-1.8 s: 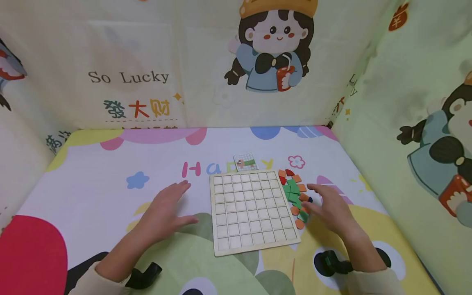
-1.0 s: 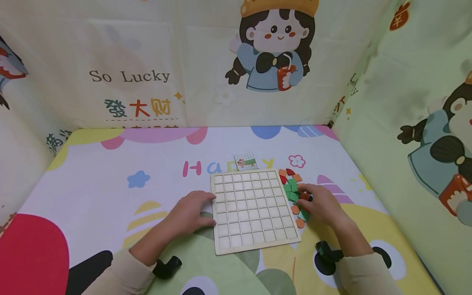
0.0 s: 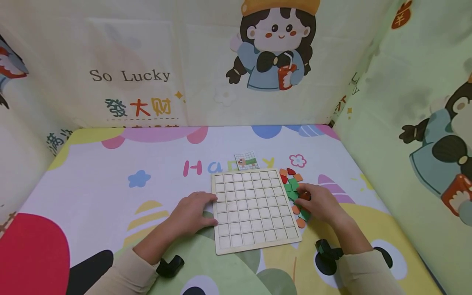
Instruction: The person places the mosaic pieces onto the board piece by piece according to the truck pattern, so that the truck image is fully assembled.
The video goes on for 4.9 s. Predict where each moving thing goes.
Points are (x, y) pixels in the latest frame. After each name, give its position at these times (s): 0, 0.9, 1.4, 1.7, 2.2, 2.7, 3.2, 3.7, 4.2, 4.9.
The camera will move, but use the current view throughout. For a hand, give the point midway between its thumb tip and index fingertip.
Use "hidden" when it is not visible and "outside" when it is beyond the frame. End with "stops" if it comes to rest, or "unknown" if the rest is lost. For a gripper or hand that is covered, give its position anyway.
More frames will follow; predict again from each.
green square mosaic tile: (298, 202) (296, 201) (290, 202) (288, 205) (287, 209) stops
right hand: (296, 199) (295, 197) (293, 204) (291, 208) (290, 212) (289, 213) (288, 212) (288, 211) (287, 212) (290, 207)

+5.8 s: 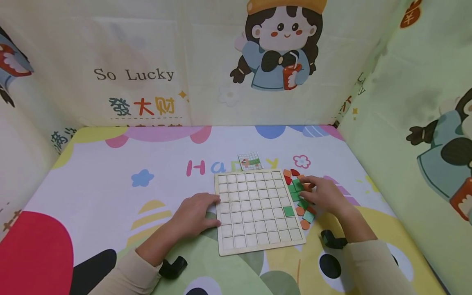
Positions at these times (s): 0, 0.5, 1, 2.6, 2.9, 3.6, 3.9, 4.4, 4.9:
green square mosaic tile: (299, 188) (299, 188) (298, 190) (285, 203) (284, 206) (281, 211) stops
right hand: (301, 189) (301, 189) (300, 190) (288, 206) (287, 209) (283, 214) stops

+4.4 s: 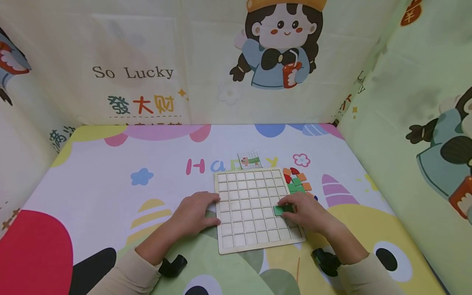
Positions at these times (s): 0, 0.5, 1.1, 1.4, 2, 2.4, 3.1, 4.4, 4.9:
right hand: (280, 214) (280, 214) (279, 213) (279, 214) (279, 213) (285, 208) (298, 208) (309, 215) (309, 217)

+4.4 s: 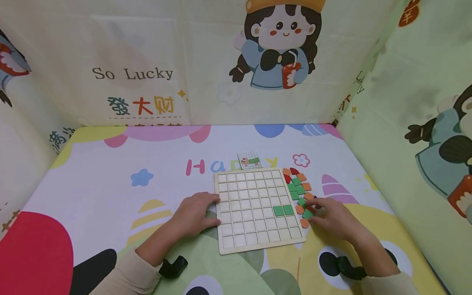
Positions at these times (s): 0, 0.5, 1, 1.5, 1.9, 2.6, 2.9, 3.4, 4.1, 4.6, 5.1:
green square mosaic tile: (308, 215) (308, 215) (307, 212) (307, 209) (307, 208) (303, 201) (297, 199) (285, 202) (273, 207) (270, 210) (270, 209)
right hand: (309, 215) (309, 217) (308, 215) (309, 212) (309, 210) (305, 204) (297, 202) (284, 204) (273, 210) stops

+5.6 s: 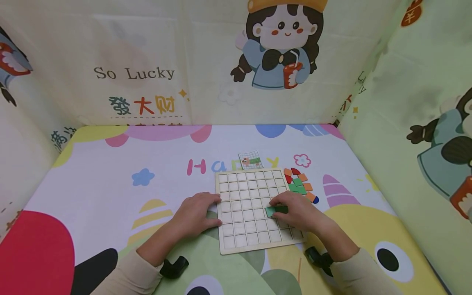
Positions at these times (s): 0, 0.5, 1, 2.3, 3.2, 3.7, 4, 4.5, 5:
right hand: (272, 214) (270, 214) (270, 215) (304, 198) (305, 204) stops

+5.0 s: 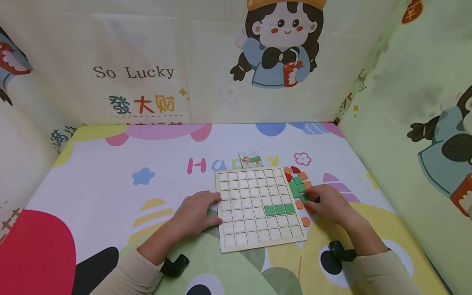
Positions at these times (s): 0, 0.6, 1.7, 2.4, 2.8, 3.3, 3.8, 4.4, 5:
green square mosaic tile: (304, 197) (304, 197) (286, 197) (272, 202) (266, 205) (261, 208) (259, 211) stops
right hand: (305, 201) (306, 199) (286, 198) (271, 204) (266, 207) (261, 212) stops

